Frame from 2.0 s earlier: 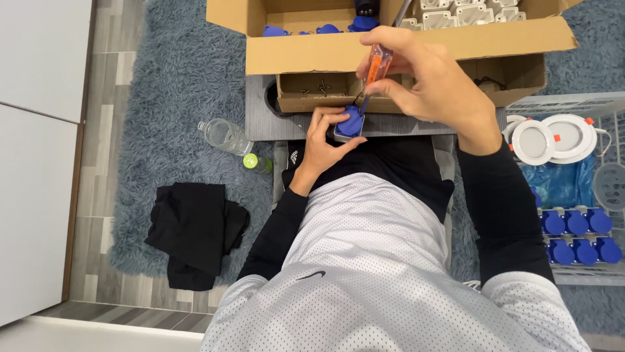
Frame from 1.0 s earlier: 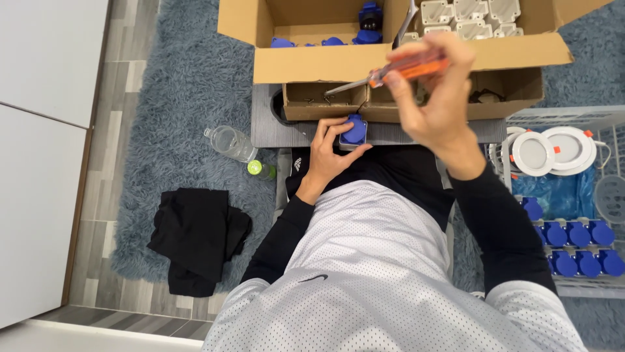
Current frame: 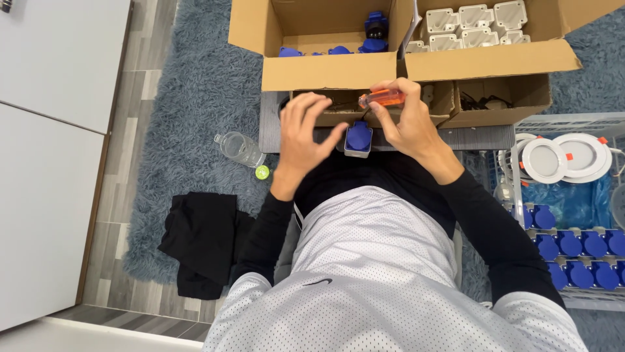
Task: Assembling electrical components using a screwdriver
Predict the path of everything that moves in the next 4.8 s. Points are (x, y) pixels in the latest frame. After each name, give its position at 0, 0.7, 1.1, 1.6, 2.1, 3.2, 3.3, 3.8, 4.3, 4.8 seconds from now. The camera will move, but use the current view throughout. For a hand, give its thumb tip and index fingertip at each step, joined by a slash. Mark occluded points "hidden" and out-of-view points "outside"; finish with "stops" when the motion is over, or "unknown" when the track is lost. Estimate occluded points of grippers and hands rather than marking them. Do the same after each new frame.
orange-handled screwdriver: (372, 100) (395, 97) (400, 94) (407, 93) (410, 95) (380, 121) (371, 122) (306, 124) (304, 115) (325, 114)
small metal screw: hidden (317, 102) (319, 100) (319, 100) (319, 104) hidden hidden (333, 155) (340, 140) (345, 145)
left hand: (347, 124)/(332, 99) (330, 108)/(325, 94) (322, 102)/(323, 96) (314, 104)/(316, 101) (314, 112)/(307, 105) (372, 148)/(372, 122) (372, 142)/(373, 117) (317, 129)/(281, 88) (316, 120)/(272, 84) (338, 125)/(309, 88)
right hand: (372, 102)/(389, 87) (416, 94)/(447, 80) (426, 89)/(459, 76) (438, 87)/(471, 75) (446, 93)/(479, 78) (368, 127)/(393, 85) (359, 132)/(378, 90) (361, 143)/(376, 115) (349, 153)/(358, 135) (350, 154)/(359, 138)

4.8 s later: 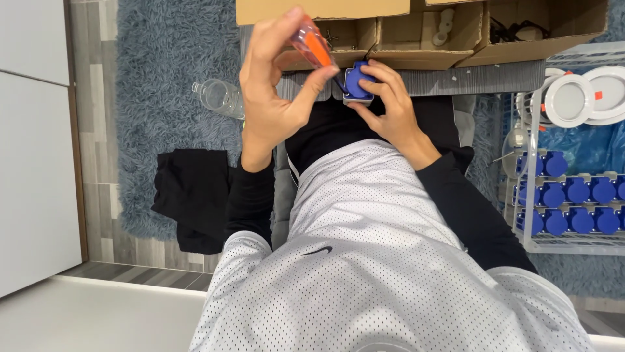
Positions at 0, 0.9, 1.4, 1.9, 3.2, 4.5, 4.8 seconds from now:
orange-handled screwdriver: (320, 55) (329, 76) (335, 66) (337, 68) (350, 75) (348, 73) (355, 76)
left hand: (337, 69)/(298, 17) (339, 81)/(340, 53) (345, 68)/(349, 34) (349, 78)/(356, 34) (348, 74)/(371, 38) (366, 82)/(359, 40) (356, 78)/(372, 37)

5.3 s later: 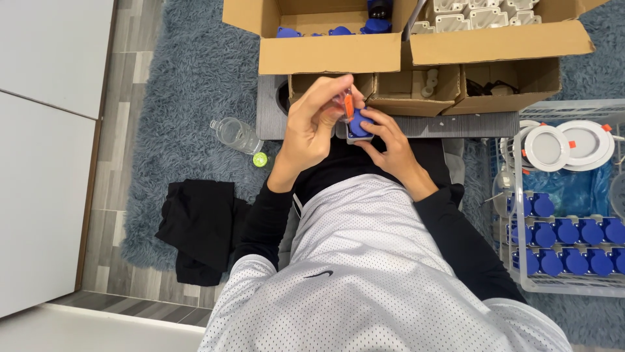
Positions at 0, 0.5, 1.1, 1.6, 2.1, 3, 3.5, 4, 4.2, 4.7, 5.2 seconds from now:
orange-handled screwdriver: (347, 106) (351, 108) (354, 112) (355, 110) (353, 113) (354, 110) (352, 105) (336, 218) (336, 324) (343, 329) (349, 330)
left hand: (344, 107)/(355, 74) (349, 112)/(358, 79) (350, 112)/(366, 82) (353, 117)/(365, 82) (355, 117)/(366, 87) (351, 113)/(363, 81) (352, 113)/(360, 79) (359, 239)/(370, 227) (322, 314)/(360, 306) (326, 329)/(362, 327) (317, 343)/(354, 349)

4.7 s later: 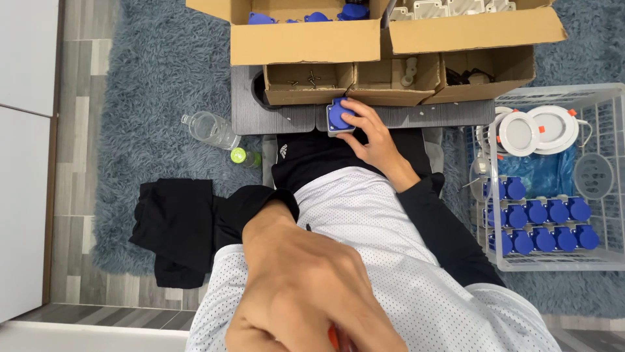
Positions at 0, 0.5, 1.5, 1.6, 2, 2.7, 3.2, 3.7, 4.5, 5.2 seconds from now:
orange-handled screwdriver: (337, 334) (343, 335) (351, 215) (352, 209) (354, 173) (332, 162) (250, 87) (273, 68) (266, 69) (291, 120)
left hand: (318, 335)/(356, 330) (311, 351)/outside outside outside (371, 184)/(393, 152) (335, 168)/(343, 132) (261, 89)/(208, 77) (284, 71)/(254, 53) (276, 68)/(236, 45) (284, 122)/(213, 101)
right hand: (337, 132)/(341, 113) (337, 131)/(340, 113) (336, 131)/(340, 113) (336, 131)/(339, 113) (340, 140)/(341, 119) (341, 130)/(344, 113) (339, 133)/(344, 114) (340, 135)/(344, 116) (339, 131)/(342, 112) (374, 119)/(359, 106)

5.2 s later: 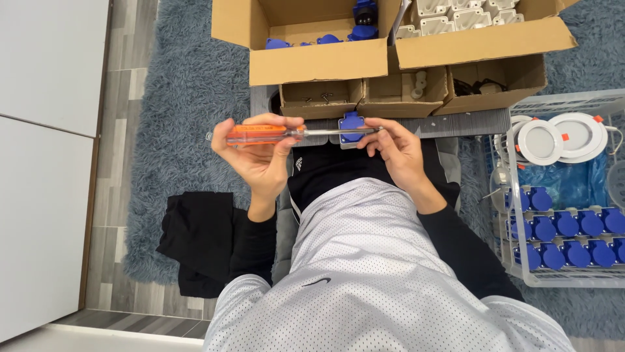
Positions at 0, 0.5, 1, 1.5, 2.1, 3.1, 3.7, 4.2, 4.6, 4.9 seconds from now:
orange-handled screwdriver: (298, 133) (300, 133) (300, 135) (303, 137) (300, 137) (278, 142) (303, 122) (317, 125) (314, 125) (319, 120)
small metal screw: (378, 129) (379, 131) (378, 136) (378, 142) (368, 147) (338, 151) (340, 136) hidden hidden hidden
left hand: (292, 135)/(226, 117) (294, 136)/(230, 117) (297, 138)/(234, 117) (300, 140)/(239, 114) (303, 137)/(244, 105) (285, 144)/(223, 111) (318, 126)/(279, 89) (334, 132)/(316, 92) (331, 130)/(306, 92) (345, 137)/(323, 94)
right hand: (382, 130)/(369, 118) (382, 134)/(373, 123) (375, 139)/(374, 127) (374, 146)/(376, 133) (366, 150)/(364, 141) (353, 147)/(342, 130) (340, 146)/(349, 117) stops

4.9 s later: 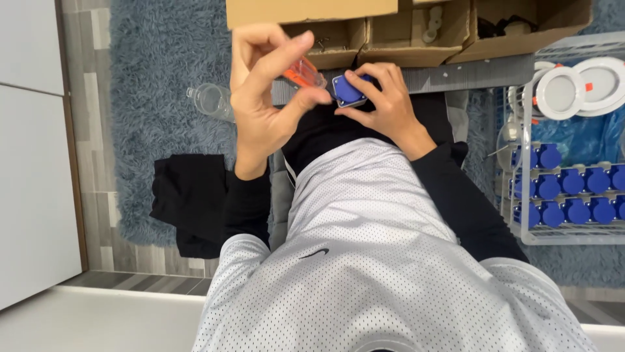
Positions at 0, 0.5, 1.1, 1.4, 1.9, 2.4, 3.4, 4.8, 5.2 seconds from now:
orange-handled screwdriver: (308, 76) (317, 81) (326, 90) (325, 88) (329, 92) (333, 96) (330, 101) (330, 99) (325, 90)
left hand: (339, 98)/(310, 42) (314, 82)/(324, 41) (321, 90)/(341, 54) (346, 104)/(339, 58) (353, 115)/(343, 63) (337, 103)/(350, 66) (337, 109)/(351, 80) (327, 104)/(345, 67) (343, 104)/(334, 57)

